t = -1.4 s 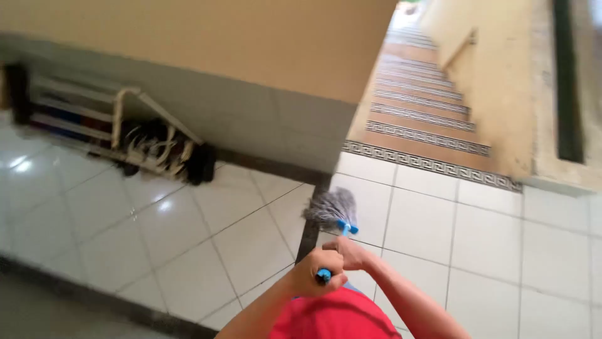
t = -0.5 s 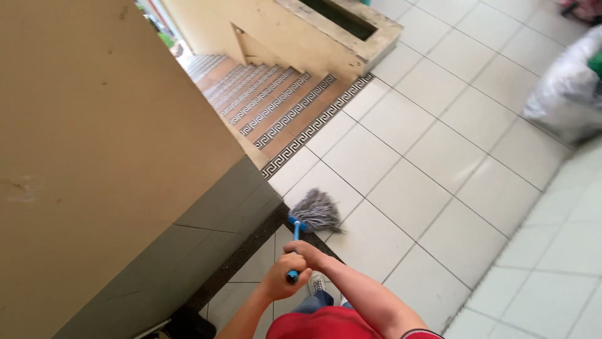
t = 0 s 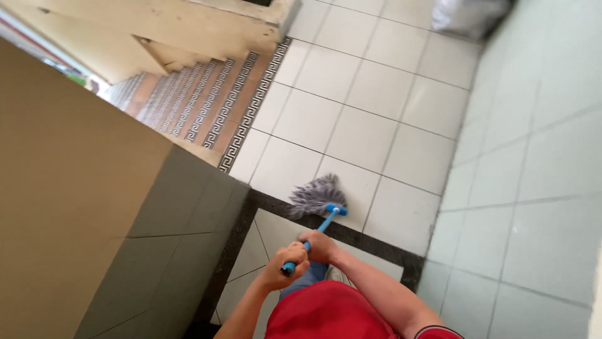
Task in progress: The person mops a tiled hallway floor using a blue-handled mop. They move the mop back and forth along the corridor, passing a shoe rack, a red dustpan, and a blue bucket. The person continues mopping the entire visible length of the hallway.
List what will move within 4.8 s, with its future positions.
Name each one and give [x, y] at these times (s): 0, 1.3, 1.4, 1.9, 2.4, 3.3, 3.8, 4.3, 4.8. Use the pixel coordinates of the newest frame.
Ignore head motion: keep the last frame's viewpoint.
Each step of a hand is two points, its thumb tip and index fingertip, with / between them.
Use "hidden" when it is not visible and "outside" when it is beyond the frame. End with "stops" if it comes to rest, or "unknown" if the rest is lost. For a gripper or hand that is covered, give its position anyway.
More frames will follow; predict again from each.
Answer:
blue-handled mop with grey string head: [335, 212] [230, 268] [221, 278] [327, 336] outside outside outside outside outside
left hand: [309, 261]/[296, 269] outside outside outside outside outside outside outside outside
right hand: [304, 249]/[308, 249] [204, 305]/[210, 308] [202, 318]/[208, 317] outside outside outside outside outside outside

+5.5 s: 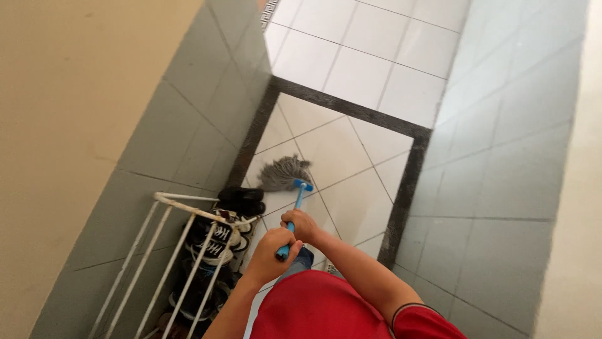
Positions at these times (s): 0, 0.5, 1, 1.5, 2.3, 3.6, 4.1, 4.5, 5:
blue-handled mop with grey string head: [302, 188] [406, 261] [350, 263] [264, 266] outside outside outside outside outside
left hand: [301, 243]/[290, 253] [366, 296]/[357, 299] [297, 304]/[287, 310] [255, 334]/outside outside outside outside outside outside
right hand: [286, 226]/[292, 227] [354, 271]/[365, 277] [300, 266]/[305, 272] [246, 289]/[246, 285] outside outside outside outside outside

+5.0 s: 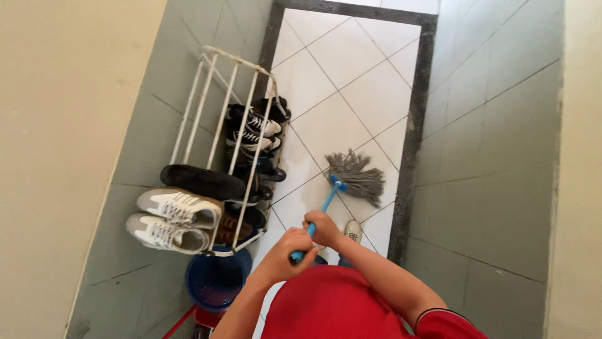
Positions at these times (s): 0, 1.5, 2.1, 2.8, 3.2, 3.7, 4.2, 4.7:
blue-handled mop with grey string head: [337, 186] [377, 296] [251, 300] outside outside outside outside outside
left hand: [317, 248]/[300, 257] outside outside outside outside outside outside outside
right hand: [305, 222]/[314, 227] [336, 300]/[346, 308] [249, 327]/[254, 330] outside outside outside outside outside

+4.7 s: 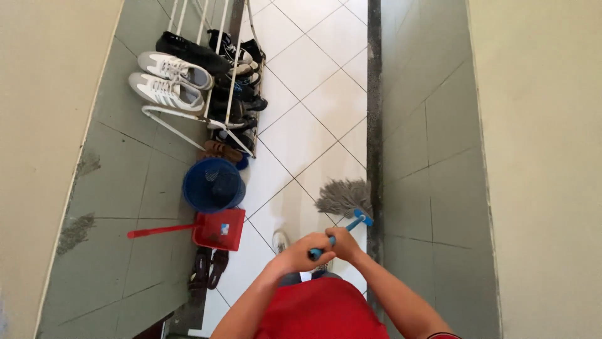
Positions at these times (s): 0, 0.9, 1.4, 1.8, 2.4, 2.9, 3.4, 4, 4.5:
blue-handled mop with grey string head: [361, 218] [240, 244] [258, 267] [351, 296] [361, 328] outside outside outside outside
left hand: [334, 254]/[326, 256] [205, 312]/[187, 325] [202, 324]/[191, 334] outside outside outside outside outside outside
right hand: [327, 241]/[329, 242] [217, 284]/[222, 283] [222, 296]/[231, 294] [309, 304]/[320, 309] [315, 322]/[318, 331] outside outside outside outside

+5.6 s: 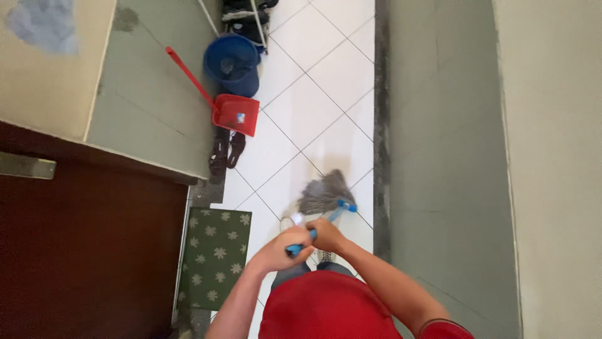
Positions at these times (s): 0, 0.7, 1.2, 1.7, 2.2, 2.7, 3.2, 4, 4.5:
blue-handled mop with grey string head: [344, 207] [343, 239] [224, 262] [314, 283] [398, 317] [317, 333] outside outside outside
left hand: [315, 248]/[305, 252] [291, 301]/[279, 307] outside outside outside outside outside outside outside
right hand: [309, 240]/[307, 235] [295, 261]/[302, 265] [211, 310]/[209, 308] [284, 321]/[288, 315] [353, 325]/[365, 332] outside outside outside outside

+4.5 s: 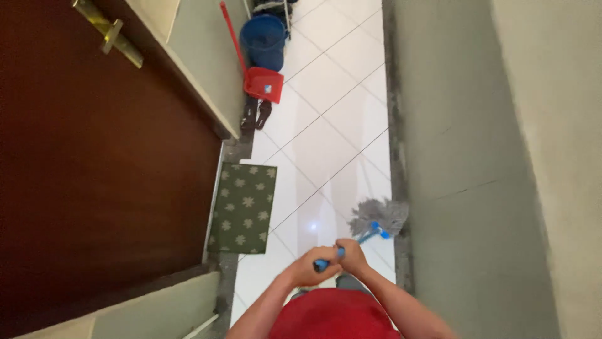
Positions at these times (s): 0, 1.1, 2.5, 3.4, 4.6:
blue-handled mop with grey string head: [377, 231] [358, 270] outside outside outside
left hand: [339, 266]/[325, 268] [344, 321]/[331, 329] outside outside outside
right hand: [333, 246]/[344, 252] [329, 301]/[334, 300] outside outside outside

